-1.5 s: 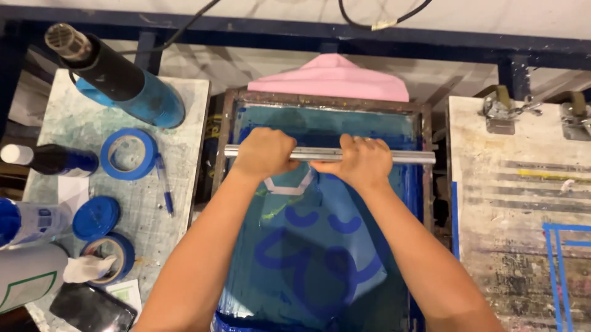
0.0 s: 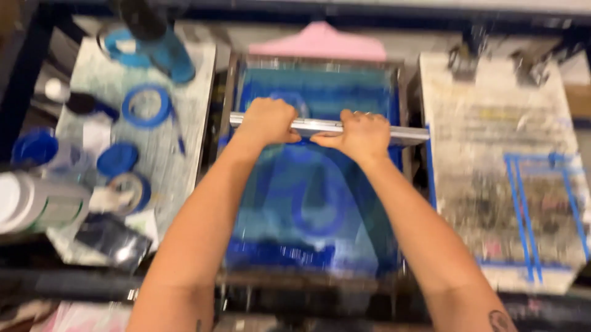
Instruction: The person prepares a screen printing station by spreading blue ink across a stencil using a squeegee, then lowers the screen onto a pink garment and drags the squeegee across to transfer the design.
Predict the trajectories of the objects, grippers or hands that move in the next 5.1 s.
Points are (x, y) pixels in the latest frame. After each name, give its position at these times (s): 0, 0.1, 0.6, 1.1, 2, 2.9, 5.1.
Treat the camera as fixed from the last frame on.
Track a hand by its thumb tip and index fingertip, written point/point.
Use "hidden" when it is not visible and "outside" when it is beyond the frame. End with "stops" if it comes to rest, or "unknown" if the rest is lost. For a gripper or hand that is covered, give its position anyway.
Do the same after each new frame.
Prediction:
aluminum squeegee: (329, 127) (327, 112) (326, 119) (329, 134) (326, 215) (419, 170) outside
framed printing screen with blue ink: (314, 171) (314, 171) (314, 171) (314, 171) (314, 171) (313, 161) (518, 173)
left hand: (297, 136)/(286, 125) (297, 121)/(288, 112) (303, 126)/(293, 102) (299, 143)/(289, 135) (296, 224)/(286, 210) (208, 220)/(215, 240) (411, 248)/(410, 271)
right hand: (315, 142)/(347, 128) (314, 124)/(344, 111) (317, 130)/(342, 112) (317, 148)/(345, 131) (314, 232)/(347, 216) (421, 162)/(421, 174) outside

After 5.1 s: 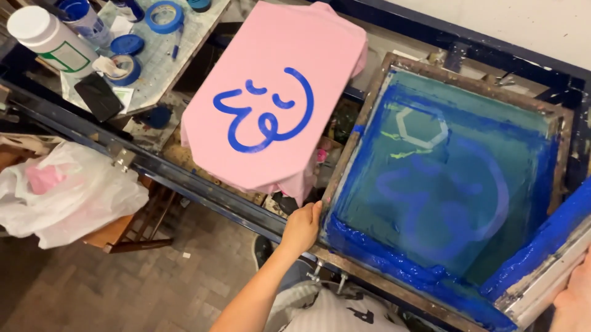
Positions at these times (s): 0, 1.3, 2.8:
aluminum squeegee: (559, 263) outside (455, 101)
framed printing screen with blue ink: (448, 184) (440, 204) (432, 181)
left hand: (318, 203)/(312, 224) (319, 212)/(315, 230) (317, 216)/(305, 237)
right hand: (573, 261)/(574, 238) outside (462, 103)/(465, 93)

